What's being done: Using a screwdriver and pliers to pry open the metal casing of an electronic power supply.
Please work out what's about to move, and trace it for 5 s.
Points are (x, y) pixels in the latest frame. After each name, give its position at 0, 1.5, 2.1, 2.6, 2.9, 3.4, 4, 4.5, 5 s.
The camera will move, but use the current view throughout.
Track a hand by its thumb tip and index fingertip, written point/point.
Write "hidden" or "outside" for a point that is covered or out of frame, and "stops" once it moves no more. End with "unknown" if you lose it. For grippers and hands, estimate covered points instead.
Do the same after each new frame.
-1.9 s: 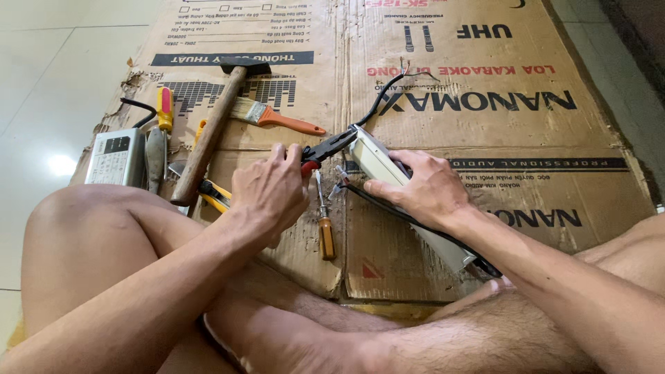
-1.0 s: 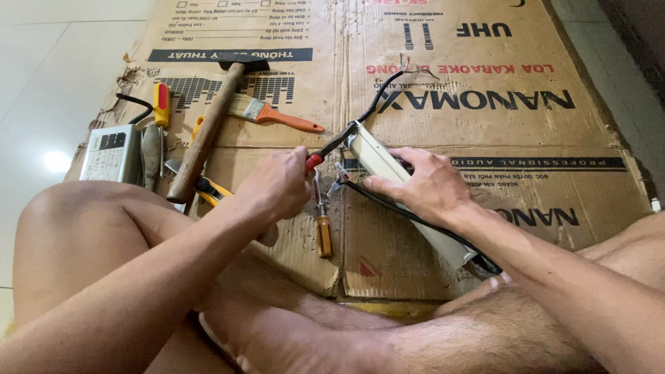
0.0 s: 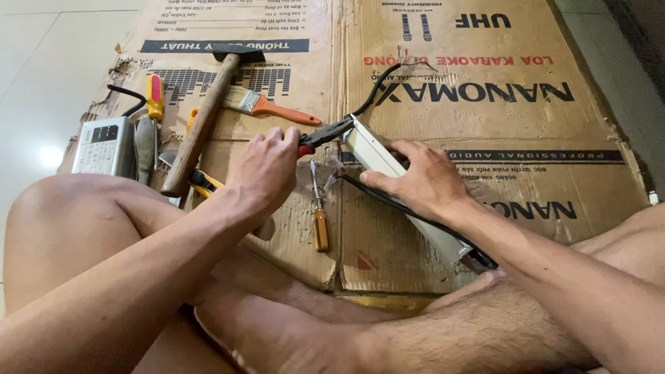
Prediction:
long beige power supply with black cables: (412, 192) (418, 187) (443, 170) stops
red and black pliers: (304, 148) (269, 169) (255, 183) stops
amber-handled flat screwdriver: (319, 209) (319, 209) (328, 192) (337, 175) (338, 171) (347, 151) (338, 172) (345, 178) (353, 185)
left hand: (284, 157)/(291, 147) (296, 166)/(266, 156) (302, 182)/(294, 204) (327, 194)/(320, 177) (326, 187)/(319, 180) (355, 158)/(354, 196) (341, 194)/(322, 209) (345, 170)/(345, 213) (364, 184)/(345, 217)
right hand: (361, 178)/(386, 149) (377, 192)/(398, 167) (376, 179)/(412, 171) (374, 181)/(418, 168) (373, 181)/(415, 173) (366, 188)/(407, 173) (371, 183)/(413, 174) stops

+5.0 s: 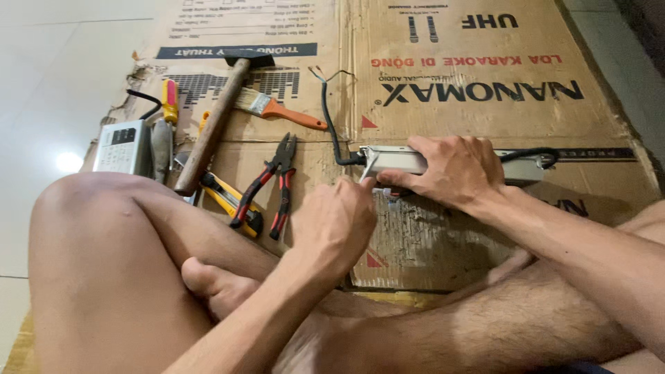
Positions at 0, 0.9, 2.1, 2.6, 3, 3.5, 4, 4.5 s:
amber-handled flat screwdriver: (362, 181) (368, 170) (378, 170) (379, 170) (388, 169) (392, 171) (392, 177) (409, 174)
left hand: (373, 179)/(354, 212) (366, 163)/(382, 194) (385, 164)/(396, 202) (399, 168)/(392, 203) (388, 165)/(397, 197) (402, 179)/(406, 217) (402, 170)/(402, 203) (417, 172)/(427, 220)
right hand: (381, 179)/(421, 166) (380, 173)/(418, 160) (383, 175)/(417, 161) (386, 172)/(418, 158) (394, 171)/(416, 154) (394, 173)/(415, 153) (395, 174)/(420, 158) (409, 172)/(421, 159)

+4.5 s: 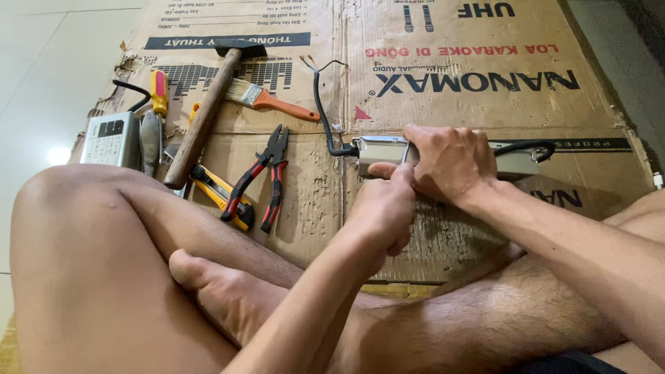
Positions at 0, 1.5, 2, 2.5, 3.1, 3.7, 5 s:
long beige power supply with black cables: (450, 159) (453, 157) (445, 161) (429, 149) (424, 155) stops
amber-handled flat screwdriver: (402, 167) (399, 181) (395, 174) (383, 159) (385, 154) (390, 152) (408, 153)
left hand: (410, 165)/(420, 214) (406, 176)/(391, 206) (405, 174)/(394, 208) (403, 168)/(387, 202) (390, 150)/(399, 176) (391, 147)/(396, 174) (415, 149)/(414, 175)
right hand: (404, 166)/(416, 152) (431, 172)/(459, 155) (420, 173)/(451, 157) (413, 165)/(445, 150) (398, 162)/(432, 151) (397, 164)/(433, 151) (417, 167)/(434, 149)

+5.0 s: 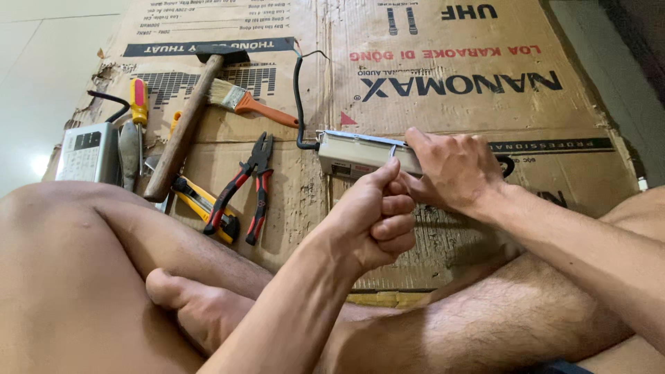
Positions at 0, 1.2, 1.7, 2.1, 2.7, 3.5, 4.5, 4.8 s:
amber-handled flat screwdriver: (391, 163) (393, 180) (380, 190) (394, 187) (411, 173) (407, 184) (428, 188) (437, 181)
left hand: (398, 159)/(397, 186) (401, 178)/(401, 210) (388, 186)/(382, 210) (395, 187)/(383, 213) (409, 172)/(429, 207) (415, 180)/(398, 214) (432, 183)/(438, 226) (443, 179)/(457, 234)
right hand: (403, 174)/(419, 156) (407, 194)/(428, 171) (427, 188)/(443, 160) (430, 192)/(446, 165) (428, 183)/(447, 161) (432, 186)/(446, 162) (436, 189)/(454, 165) (444, 190)/(456, 160)

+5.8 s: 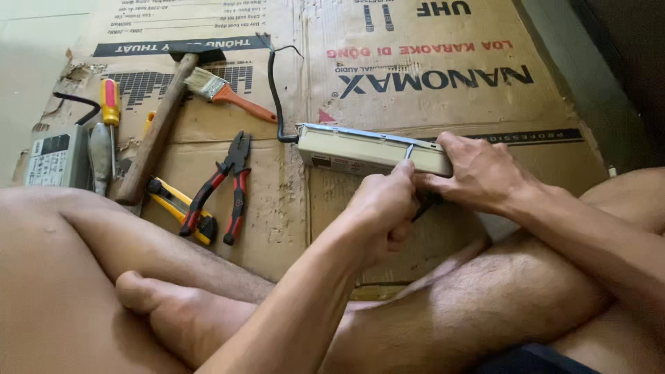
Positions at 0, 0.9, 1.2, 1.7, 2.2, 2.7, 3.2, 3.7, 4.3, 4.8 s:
long beige power supply with black cables: (380, 154) (379, 154) (380, 153) (381, 153) (381, 152) (381, 150) (379, 145) (381, 153) (329, 154) (323, 153)
amber-handled flat screwdriver: (406, 164) (409, 175) (411, 179) (416, 180) (417, 178) (421, 171) (421, 165) (421, 178) (367, 182) (370, 165)
left hand: (407, 164)/(420, 196) (411, 171)/(414, 211) (416, 172)/(409, 209) (420, 173)/(419, 195) (423, 181)/(416, 206) (431, 166)/(418, 206) (432, 158)/(434, 215) (428, 180)/(413, 214) (372, 181)/(363, 213) (372, 163)/(379, 196)
right hand: (422, 179)/(441, 157) (421, 177)/(440, 157) (423, 177)/(441, 156) (428, 182)/(445, 162) (426, 177)/(445, 158) (438, 176)/(469, 168) (433, 163)/(454, 146) (431, 187)/(450, 166) (388, 176)/(385, 153) (382, 183)/(400, 155)

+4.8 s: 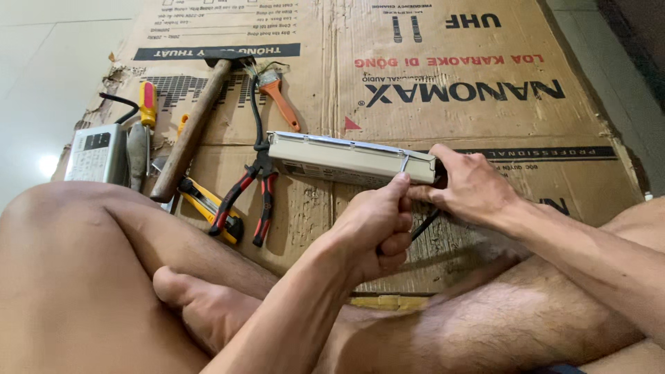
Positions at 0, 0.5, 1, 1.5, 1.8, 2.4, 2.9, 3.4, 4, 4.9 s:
amber-handled flat screwdriver: (401, 176) (409, 172) (409, 174) (413, 182) (419, 171) (430, 163) (432, 153) (423, 183) (424, 161) hidden
left hand: (404, 174)/(410, 207) (415, 168)/(416, 198) (415, 169)/(428, 203) (414, 175)/(421, 214) (425, 168)/(427, 195) (432, 164)/(431, 187) (441, 151)/(442, 166) (439, 178)/(450, 218) (441, 168)/(438, 203) (436, 161)/(445, 177)
right hand: (409, 193)/(428, 166) (417, 190)/(434, 164) (416, 193)/(430, 165) (416, 192)/(432, 160) (420, 190)/(434, 166) (426, 185)/(436, 169) (441, 148)/(432, 177) (438, 184)/(431, 170) (414, 197)/(420, 173) (428, 194)/(425, 179)

